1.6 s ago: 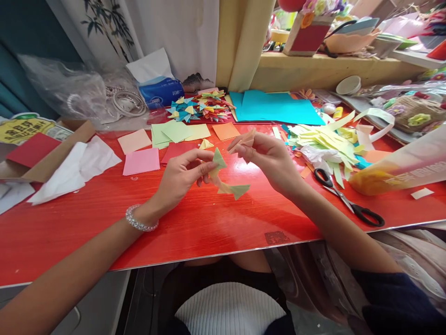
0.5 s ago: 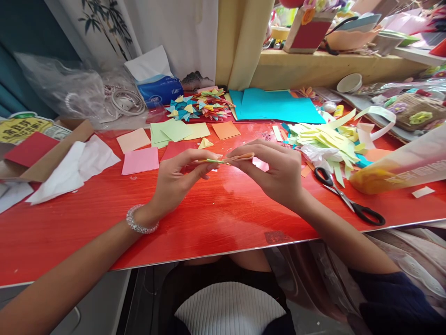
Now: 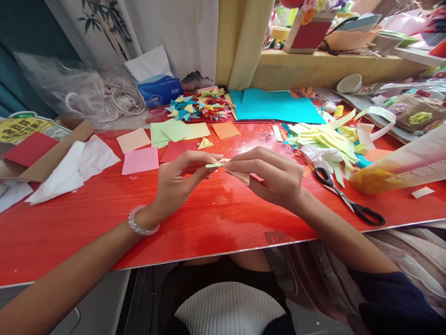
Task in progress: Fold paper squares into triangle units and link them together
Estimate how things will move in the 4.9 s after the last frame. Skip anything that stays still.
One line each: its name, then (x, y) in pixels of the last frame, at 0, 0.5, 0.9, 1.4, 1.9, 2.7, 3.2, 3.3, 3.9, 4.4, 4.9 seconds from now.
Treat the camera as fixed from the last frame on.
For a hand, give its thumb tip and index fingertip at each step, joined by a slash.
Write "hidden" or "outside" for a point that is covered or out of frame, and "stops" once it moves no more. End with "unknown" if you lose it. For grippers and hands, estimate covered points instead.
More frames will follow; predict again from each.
chain of linked green, yellow and peach paper triangles: (218, 164) (219, 164) (220, 164) (221, 164) (220, 164) (219, 173) (220, 175) stops
peach folded paper triangle unit: (240, 176) (242, 171) (244, 176) (248, 170) (243, 175) (242, 151) stops
right hand: (238, 169)/(227, 173) (238, 167)/(228, 170) (240, 172)/(230, 176) (239, 168)/(230, 171) (240, 171)/(226, 172) (230, 160)/(236, 171) (229, 159)/(237, 173) (229, 158)/(238, 173) (228, 161)/(239, 175) (229, 161)/(238, 175) (229, 163)/(235, 176)

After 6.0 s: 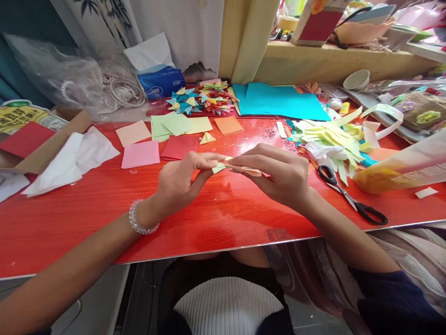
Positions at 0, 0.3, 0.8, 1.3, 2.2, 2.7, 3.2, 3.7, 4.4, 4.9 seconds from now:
chain of linked green, yellow and peach paper triangles: (222, 165) (221, 162) (222, 155) (225, 155) (226, 157) (227, 155) (227, 154) (228, 156) (224, 158) (224, 167)
peach folded paper triangle unit: (247, 171) (244, 184) (247, 189) (255, 189) (259, 188) (262, 187) (260, 192) (262, 196) (251, 177) (250, 160)
left hand: (216, 170)/(217, 166) (214, 172)/(216, 172) (215, 175)/(217, 177) (215, 180)/(220, 184) (216, 180)/(221, 185) (218, 179)/(219, 185) (220, 180)/(222, 184) (219, 181)/(221, 186) (217, 175)/(222, 176) (223, 171)/(221, 165)
right hand: (242, 166)/(229, 168) (242, 177)/(229, 172) (242, 179)/(232, 175) (246, 181)/(234, 177) (246, 186)/(238, 185) (250, 177)/(236, 178) (250, 180)/(240, 181) (250, 181)/(239, 182) (246, 170)/(232, 174) (238, 167)/(232, 172)

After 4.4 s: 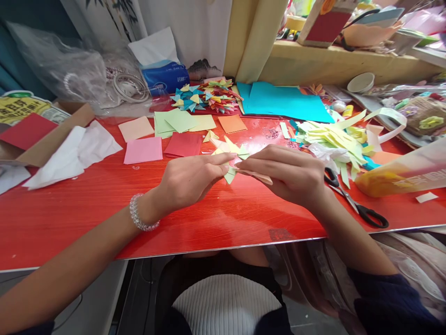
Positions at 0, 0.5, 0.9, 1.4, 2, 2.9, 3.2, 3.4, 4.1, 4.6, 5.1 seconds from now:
chain of linked green, yellow and peach paper triangles: (230, 156) (229, 165) (229, 163) (226, 166) (225, 167) (227, 170) (226, 170) (229, 173) stops
peach folded paper triangle unit: (258, 176) (256, 159) (254, 157) (255, 169) (251, 175) (251, 173) (249, 174) (251, 168) (240, 170) stops
left hand: (222, 173)/(227, 174) (228, 169)/(226, 163) (229, 166)/(227, 161) (227, 170)/(226, 164) (225, 171)/(226, 165) (225, 171)/(225, 168) (225, 171)/(225, 169) stops
right hand: (252, 169)/(238, 172) (243, 166)/(237, 170) (244, 163)/(237, 169) (247, 166)/(231, 168) (247, 168)/(229, 167) (247, 171)/(243, 171) (246, 171)/(243, 171) (247, 169)/(242, 165) (252, 171)/(241, 177) (250, 172)/(247, 177) (248, 170)/(242, 174)

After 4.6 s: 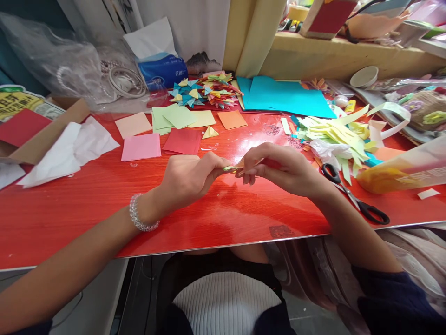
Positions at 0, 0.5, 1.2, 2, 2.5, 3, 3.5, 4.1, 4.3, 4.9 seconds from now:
peach folded paper triangle unit: (240, 170) (241, 168) (252, 158) (251, 167) (253, 152) (249, 157) (255, 154) stops
left hand: (227, 169)/(225, 167) (226, 168)/(224, 168) (229, 170)/(225, 169) (234, 169)/(227, 166) (230, 167)/(228, 161) (230, 167)/(228, 162) (227, 169)/(228, 164) (229, 171)/(232, 167) (233, 172)/(237, 165) (234, 173)/(246, 160)
right hand: (251, 169)/(248, 173) (248, 167)/(242, 170) (245, 171)/(234, 153) (247, 173)/(233, 158) (242, 154)/(240, 152) (241, 164)/(242, 159) (242, 159)/(245, 153) (243, 153)/(244, 156) stops

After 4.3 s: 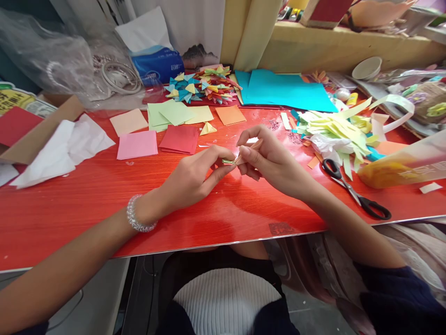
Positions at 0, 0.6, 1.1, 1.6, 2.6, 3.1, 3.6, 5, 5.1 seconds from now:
chain of linked green, yellow and peach paper triangles: (229, 162) (227, 161) (223, 154) stops
peach folded paper triangle unit: (254, 147) (253, 148) (253, 147) (263, 147) (252, 157) (247, 158) (247, 159) stops
left hand: (230, 169)/(235, 162) (231, 170)/(244, 156) (227, 162)/(241, 145) (227, 159)/(242, 140) (233, 160)/(242, 137) stops
right hand: (240, 148)/(242, 150) (238, 151)/(241, 149) (240, 158)/(242, 143) (247, 153)/(247, 140) (242, 163)/(232, 152) (241, 160)/(229, 154) (240, 159)/(230, 153) (244, 156)/(230, 153) (244, 156)/(230, 154)

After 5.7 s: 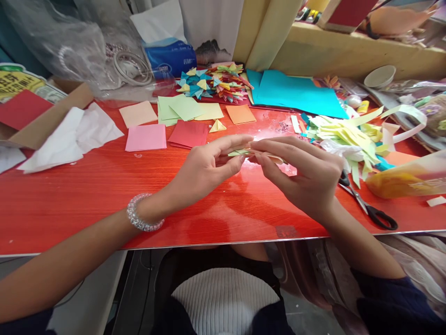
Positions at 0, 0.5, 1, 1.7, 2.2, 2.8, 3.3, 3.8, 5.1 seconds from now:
peach folded paper triangle unit: (270, 157) (272, 156) (270, 157) (271, 159) (267, 160) (268, 160) (267, 159) (266, 167) (265, 152)
right hand: (261, 155)/(248, 152) (263, 155)/(248, 150) (261, 157)/(248, 149) (261, 159)/(250, 148) (259, 159)/(248, 146) (260, 156)/(246, 155) (260, 156)/(248, 158) (259, 163)/(247, 162) (258, 157)/(253, 153)

